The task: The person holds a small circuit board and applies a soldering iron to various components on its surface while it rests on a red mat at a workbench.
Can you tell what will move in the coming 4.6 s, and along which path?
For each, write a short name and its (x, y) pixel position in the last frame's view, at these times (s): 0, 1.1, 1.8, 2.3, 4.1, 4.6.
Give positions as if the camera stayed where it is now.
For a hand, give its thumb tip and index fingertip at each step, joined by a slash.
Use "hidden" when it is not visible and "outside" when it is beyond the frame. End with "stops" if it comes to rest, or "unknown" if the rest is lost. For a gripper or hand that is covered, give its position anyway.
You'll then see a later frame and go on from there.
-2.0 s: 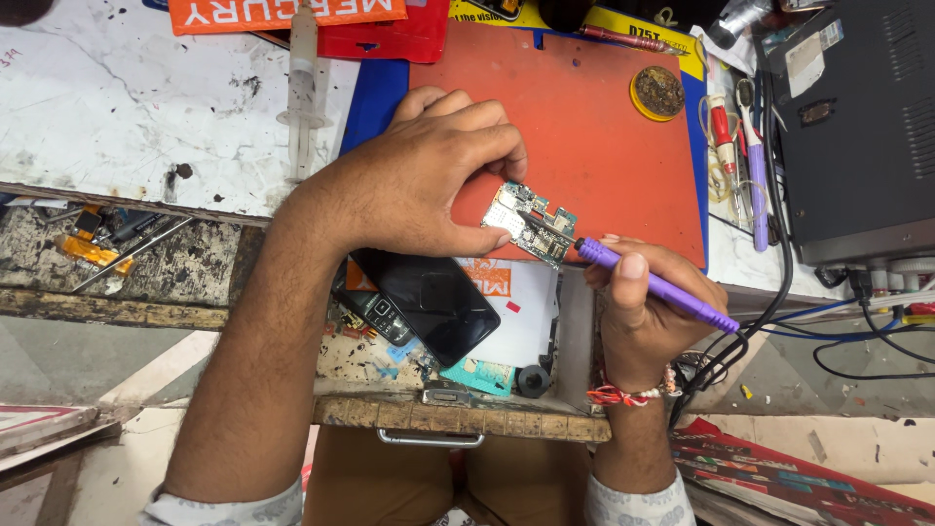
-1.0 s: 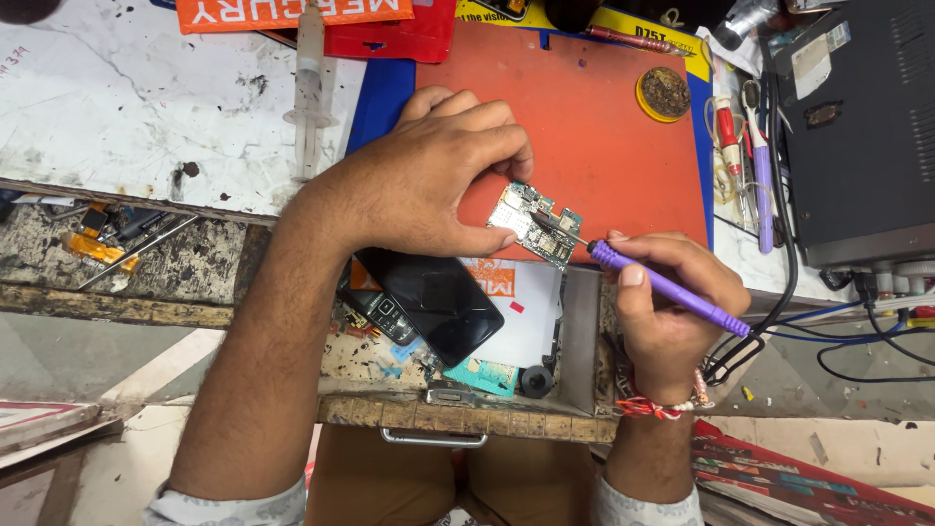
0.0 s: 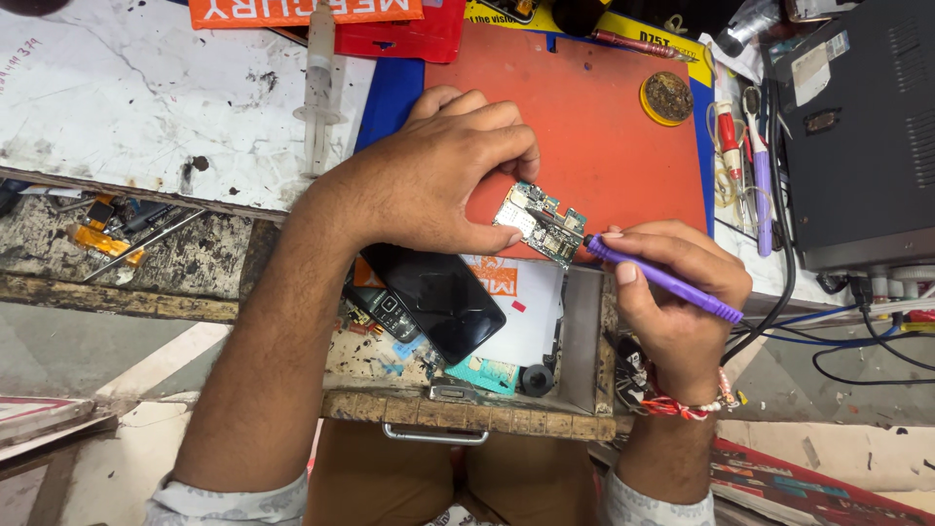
right hand: (620, 261)/(615, 237) (628, 254)/(621, 230) (629, 248)/(622, 228) (629, 248)/(620, 228) (633, 242)/(623, 223) (635, 242)/(622, 224)

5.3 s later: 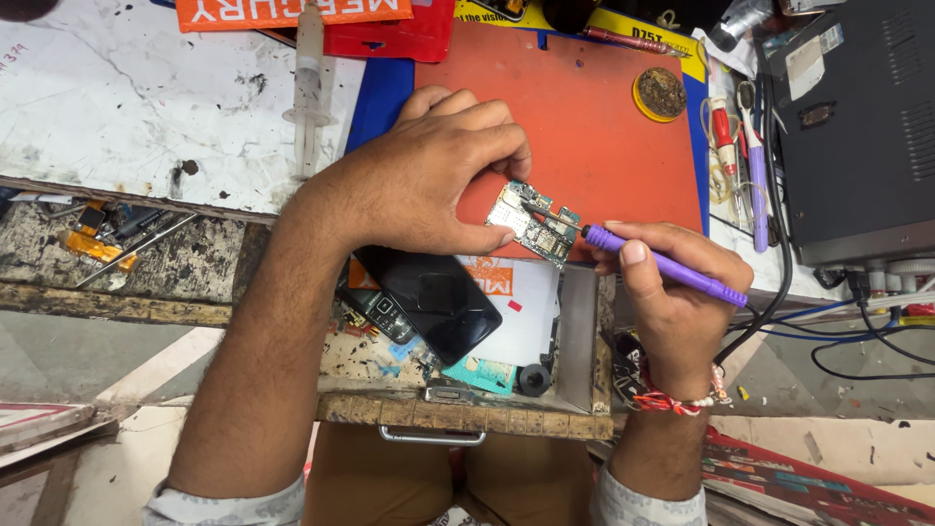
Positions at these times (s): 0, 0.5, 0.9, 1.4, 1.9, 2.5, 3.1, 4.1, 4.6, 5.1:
small green circuit board: (533, 224) (533, 223) (533, 223) (533, 224) (530, 223) (529, 206) stops
purple soldering iron: (634, 254) (633, 253) (633, 253) (638, 257) (639, 262) (650, 234) (638, 232) stops
right hand: (627, 240)/(615, 222) (626, 240)/(613, 222) (626, 238)/(614, 223) (631, 243)/(618, 228) (629, 253)/(622, 234) (637, 235)/(636, 219) stops

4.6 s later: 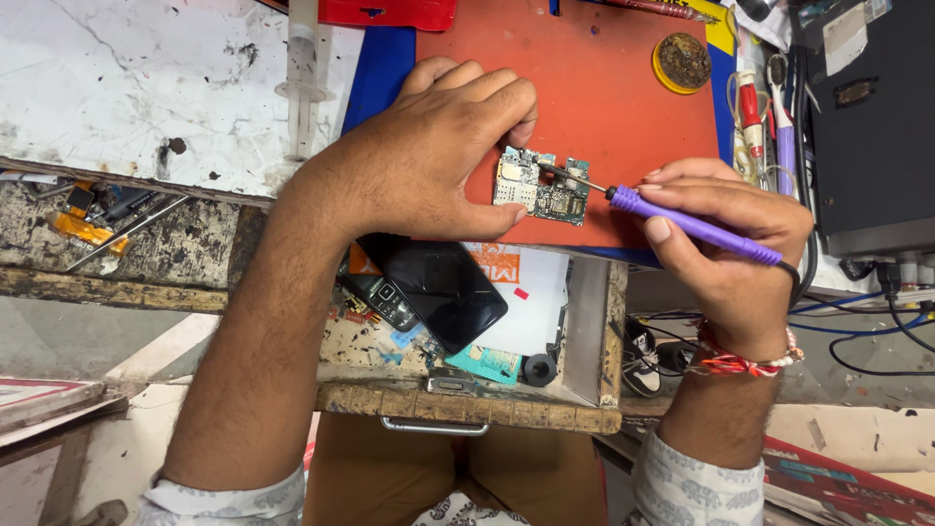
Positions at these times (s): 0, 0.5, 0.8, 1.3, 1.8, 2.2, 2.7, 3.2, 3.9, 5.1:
left hand: (509, 223)/(508, 147) (508, 222)/(510, 146) (505, 224)/(509, 147) (490, 225)/(507, 147) (487, 225)/(506, 149) (487, 226)/(506, 150) (487, 224)/(507, 147) (488, 222)/(508, 145) (487, 223)/(507, 146) (488, 214)/(507, 132)

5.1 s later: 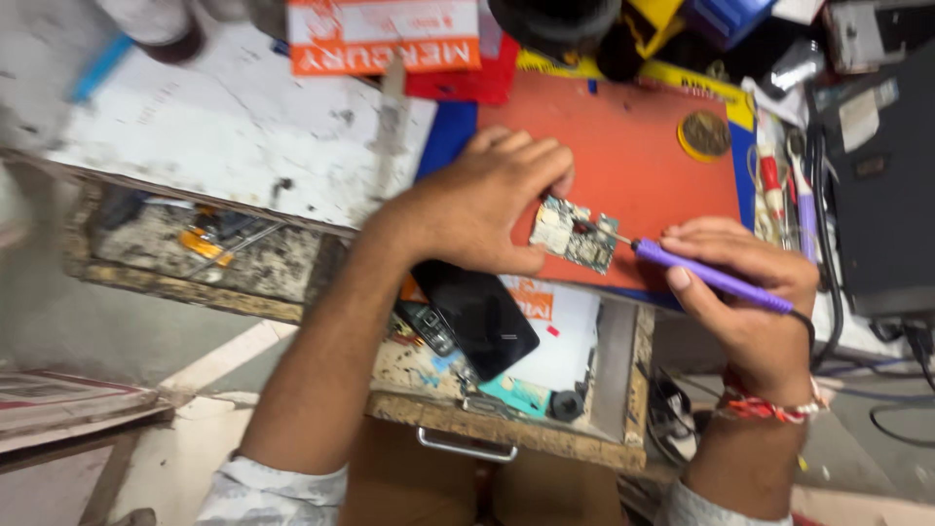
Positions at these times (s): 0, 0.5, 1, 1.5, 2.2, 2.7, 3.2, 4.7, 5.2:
small green circuit board: (574, 235) (582, 237) (576, 225) (576, 225) (567, 234) (541, 215) (552, 210) (560, 209) (563, 203)
purple soldering iron: (684, 266) (689, 273) (679, 253) (680, 255) (683, 269) (657, 247) (654, 243) (664, 244) (683, 252)
left hand: (531, 259)/(548, 194) (538, 258)/(558, 199) (535, 245)/(548, 187) (536, 247)/(548, 189) (527, 253)/(544, 192) (503, 240)/(520, 175) (509, 237)/(523, 174) (520, 233)/(531, 171) (516, 229)/(531, 168)
right hand: (671, 272)/(674, 243) (676, 277)/(668, 253) (668, 263)/(660, 239) (671, 264)/(664, 239) (668, 269)/(661, 242) (642, 251)/(637, 225) (644, 254)/(639, 225) (654, 251)/(647, 226) (676, 255)/(668, 237)

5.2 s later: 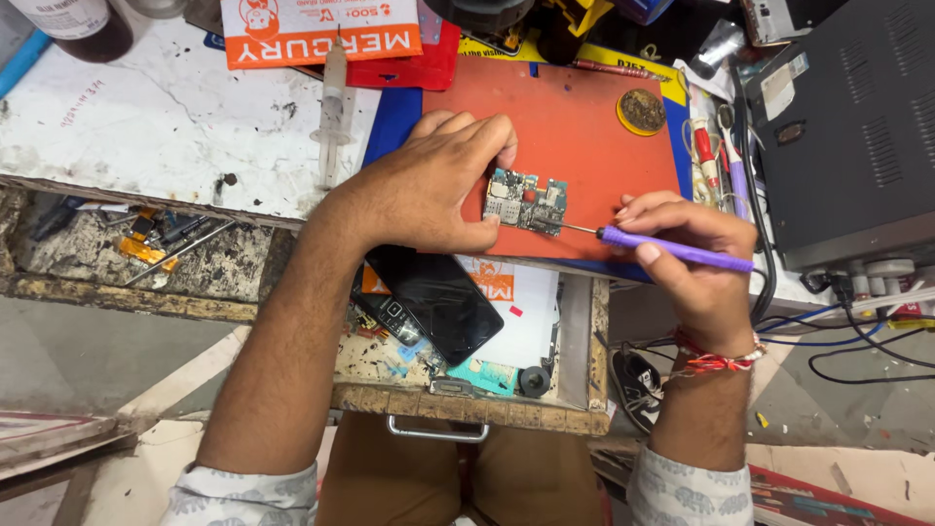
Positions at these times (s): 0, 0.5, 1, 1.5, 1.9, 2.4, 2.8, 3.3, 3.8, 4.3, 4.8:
purple soldering iron: (644, 244) (668, 258) (601, 286) stops
right hand: (638, 248)/(629, 230) (666, 263)/(661, 237) (591, 290)/(601, 265) stops

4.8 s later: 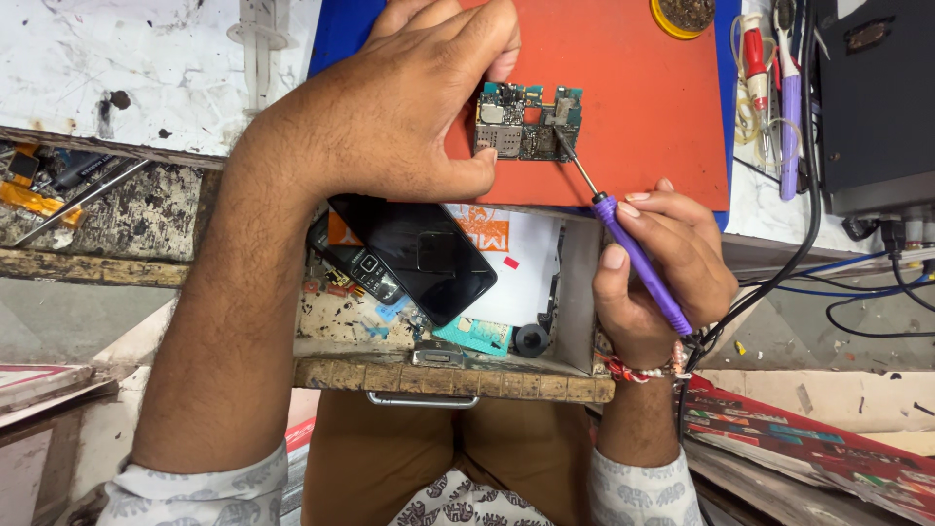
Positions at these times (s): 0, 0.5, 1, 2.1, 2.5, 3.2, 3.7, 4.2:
purple soldering iron: (622, 235) (625, 236) (622, 236) (619, 235) (616, 237) (602, 239) (611, 240) (610, 241)
right hand: (612, 240)/(626, 210) (611, 240)/(625, 210) (609, 239)/(622, 209) (607, 242)/(619, 210) (604, 243)/(614, 212) (581, 259)/(573, 239) (585, 254)/(582, 246) (580, 252)/(579, 243)

